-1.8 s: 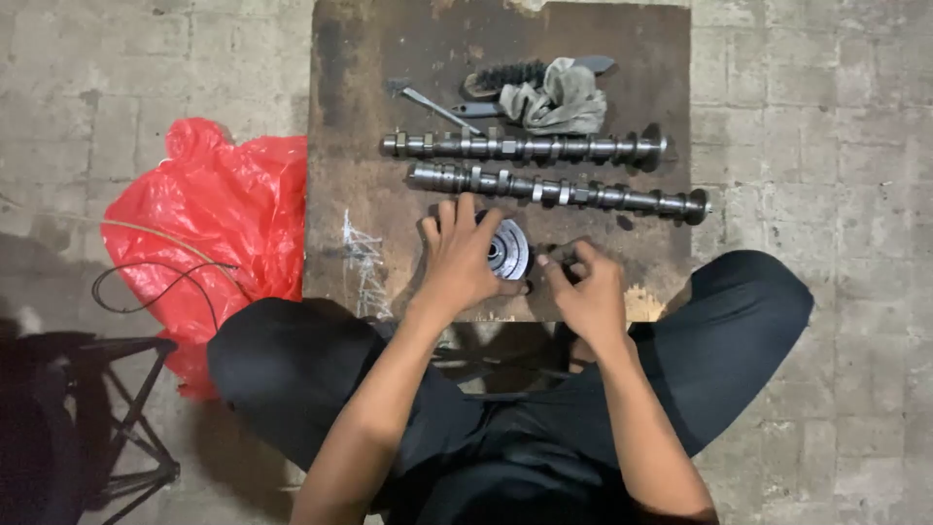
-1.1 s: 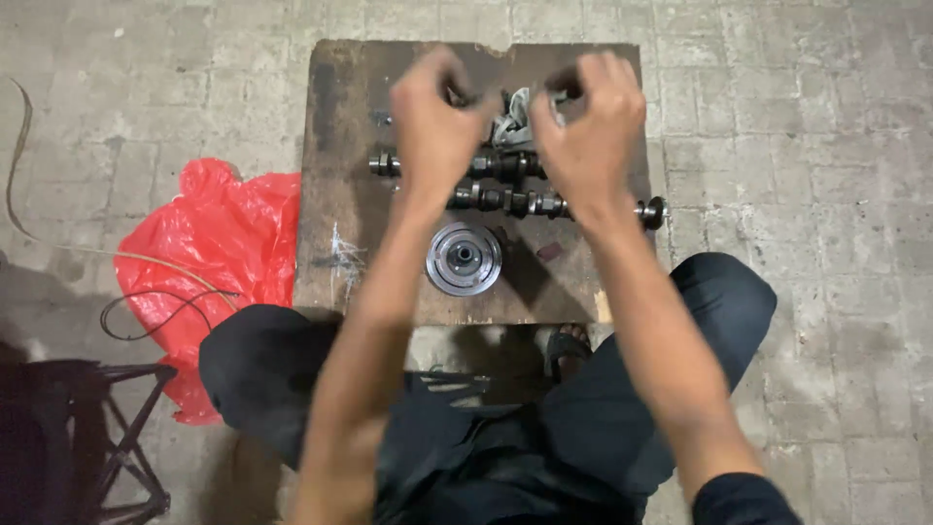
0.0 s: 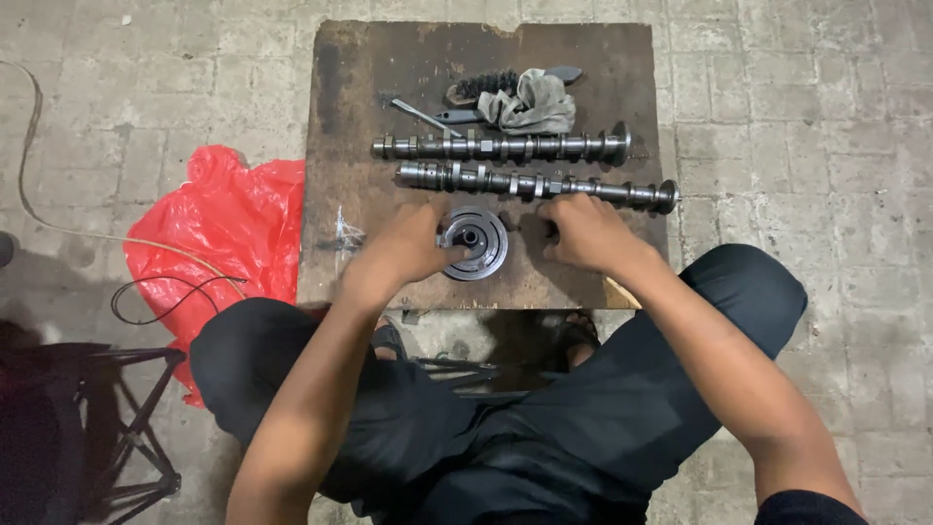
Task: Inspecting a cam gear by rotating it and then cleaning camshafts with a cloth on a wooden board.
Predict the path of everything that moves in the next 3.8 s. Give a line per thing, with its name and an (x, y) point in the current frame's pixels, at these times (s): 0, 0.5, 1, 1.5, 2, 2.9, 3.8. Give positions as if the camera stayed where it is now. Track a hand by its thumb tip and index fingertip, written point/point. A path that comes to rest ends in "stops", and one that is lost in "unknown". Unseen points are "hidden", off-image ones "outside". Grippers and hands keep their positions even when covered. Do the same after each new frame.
small dark red sandpaper piece: hidden (509, 252) (498, 261) (500, 248) (501, 250) (502, 248) (492, 270)
left hand: (463, 252)/(445, 223) (505, 268)/(488, 214) (473, 200)/(476, 233) (473, 198)/(477, 229) (472, 199)/(475, 232) (479, 206)/(483, 232) (477, 205)/(478, 235)
right hand: (557, 253)/(554, 232) (511, 255)/(512, 247) (501, 271)/(515, 264) (504, 256)/(515, 249) (503, 261)/(512, 253) (520, 262)/(510, 254) (497, 280)/(497, 275)

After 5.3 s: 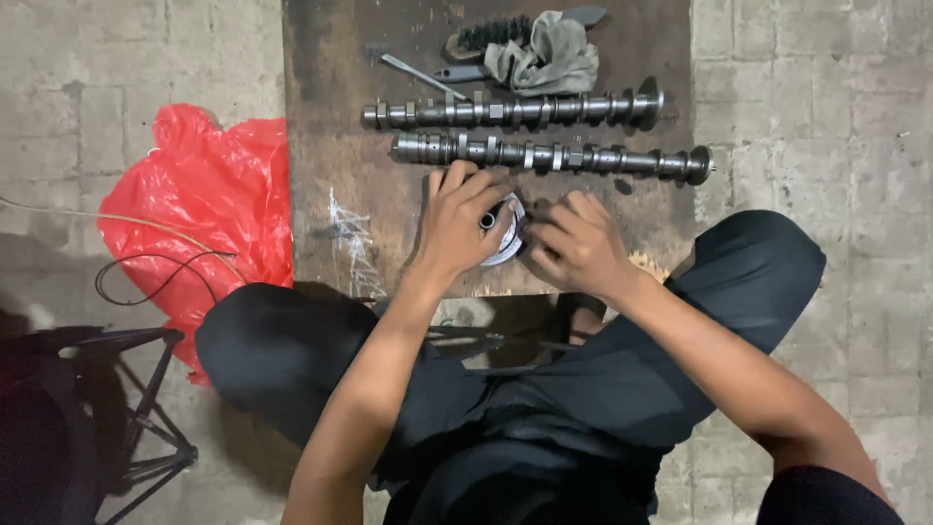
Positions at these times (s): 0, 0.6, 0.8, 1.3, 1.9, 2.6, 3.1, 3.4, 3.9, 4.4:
small dark red sandpaper piece: (523, 227) (523, 241) (527, 233) (521, 247) (529, 231) (522, 248) (517, 252) (508, 254) (518, 232) (516, 219)
left hand: (514, 199)/(512, 193) (516, 203)/(517, 199) (517, 203)/(517, 200) (516, 203)/(514, 206) (513, 200)/(510, 206) (511, 199)/(508, 207) (510, 199)/(507, 207) (506, 200)/(502, 205) (503, 201)/(497, 202) (494, 204)/(493, 207)
right hand: (524, 236)/(533, 230) (532, 247)/(526, 230) (539, 242)/(535, 232) (533, 252)/(531, 242) (537, 241)/(538, 229) (530, 254)/(530, 244) (526, 260)/(527, 257) (513, 256)/(515, 256) (519, 241)/(525, 239) (519, 224)/(521, 231)

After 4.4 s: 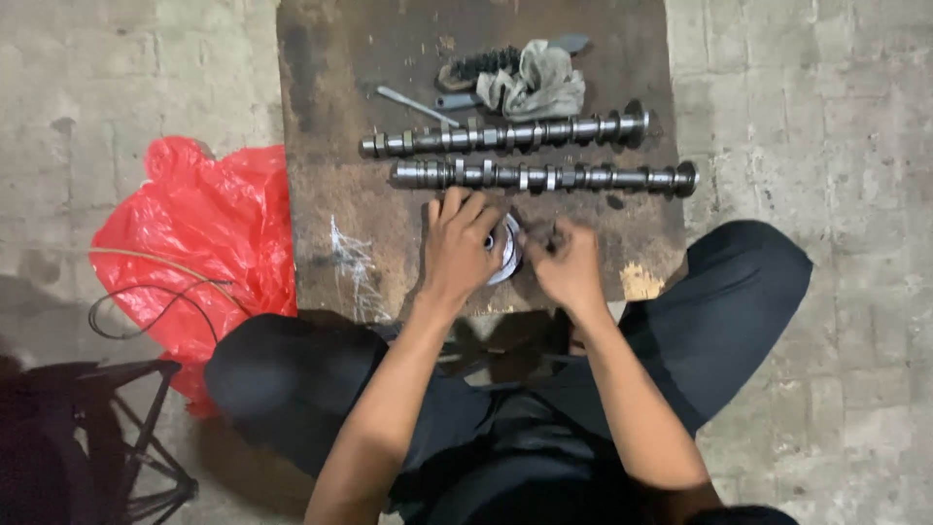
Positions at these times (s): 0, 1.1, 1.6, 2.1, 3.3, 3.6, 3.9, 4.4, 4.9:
small dark red sandpaper piece: (522, 235) (518, 224) (521, 242) (521, 246) (519, 245) (515, 227) (512, 221) (518, 238) (515, 254)
right hand: (525, 239)/(527, 246) (528, 226)/(523, 231) (528, 241)/(527, 244) (530, 249)/(531, 253) (527, 251)/(527, 256) (520, 236)/(520, 238) (519, 223)/(519, 228) (526, 241)/(524, 243) (523, 258)/(526, 264)

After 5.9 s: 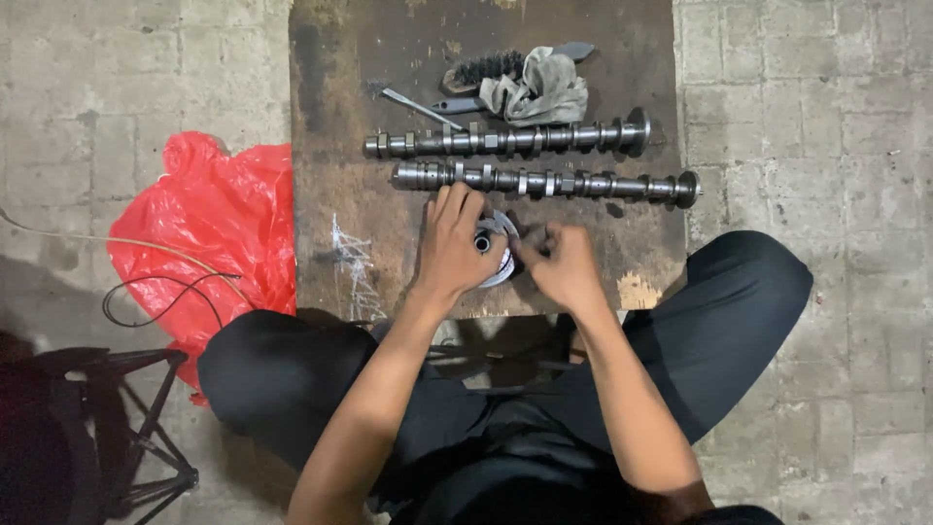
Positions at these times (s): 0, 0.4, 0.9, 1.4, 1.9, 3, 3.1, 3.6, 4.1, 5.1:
small dark red sandpaper piece: (515, 241) (516, 254) (520, 250) (516, 249) (520, 259) (522, 240) (519, 265) (520, 258) (527, 220) (516, 215)
left hand: (494, 235)/(485, 220) (496, 236)/(483, 223) (496, 234)/(487, 221) (498, 234)/(487, 222) (496, 231)/(486, 219) (499, 230)/(487, 221) (498, 231)/(487, 221) (499, 234)/(486, 221) (499, 233)/(490, 226) (504, 218)/(506, 234)
right hand: (518, 245)/(521, 249) (524, 258)/(525, 258) (526, 250)/(526, 255) (526, 253)/(522, 256) (530, 264)/(528, 264) (528, 245)/(527, 250) (526, 270)/(523, 269) (525, 263)/(523, 265) (536, 221)/(539, 216) (519, 225)/(534, 225)

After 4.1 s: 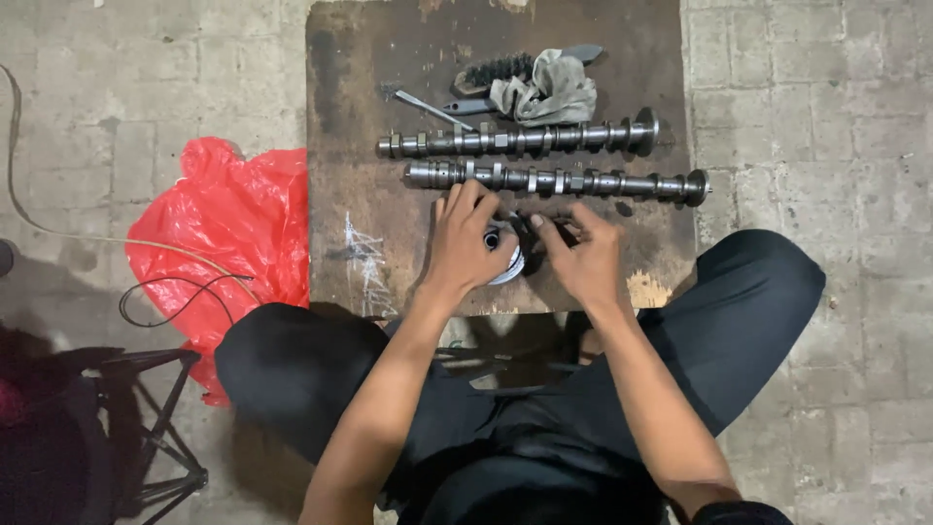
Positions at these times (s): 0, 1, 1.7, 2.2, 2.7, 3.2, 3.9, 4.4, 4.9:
small dark red sandpaper piece: (534, 220) (523, 214) (528, 240) (527, 236) (543, 229) (533, 252) (517, 251) stops
left hand: (506, 233)/(497, 226) (511, 217)/(513, 233) (493, 221)/(489, 222) (513, 231)/(508, 235) (507, 242)/(478, 240) stops
right hand: (543, 221)/(545, 216) (526, 224)/(540, 224) (540, 249)/(536, 241) (533, 243)/(534, 238) (553, 232)/(555, 229) (544, 259)/(538, 252) (526, 256)/(526, 247) (523, 256)/(528, 252) (522, 257)/(522, 258)

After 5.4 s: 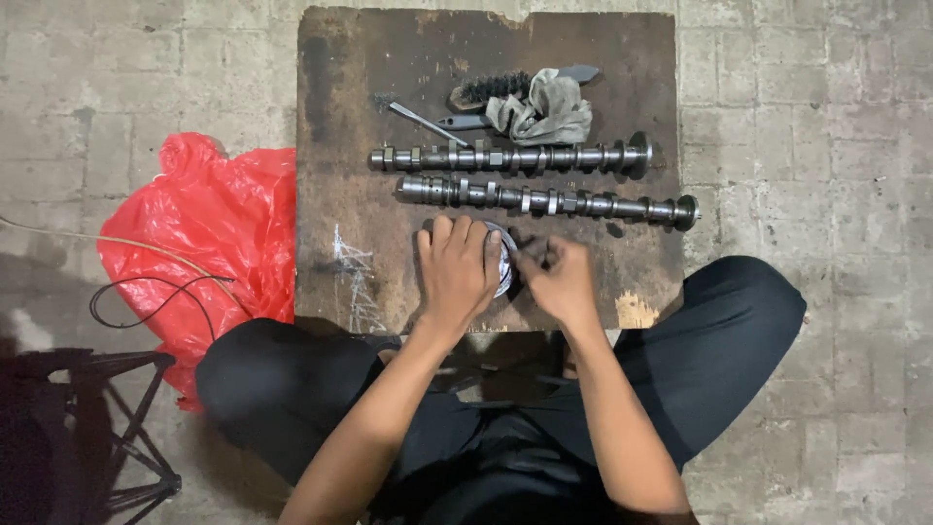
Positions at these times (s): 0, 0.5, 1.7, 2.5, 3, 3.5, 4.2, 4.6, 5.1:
small dark red sandpaper piece: (512, 249) (510, 241) (515, 253) (514, 268) (507, 284) (507, 289) (511, 282) (523, 272) (523, 249)
right hand: (521, 257)/(520, 258) (520, 245)/(519, 244) (519, 257)/(522, 261) (520, 274)/(525, 278) (509, 290)/(521, 284) (517, 296)/(523, 303) (518, 286)/(523, 292) (533, 275)/(532, 283) (528, 253)/(530, 263)

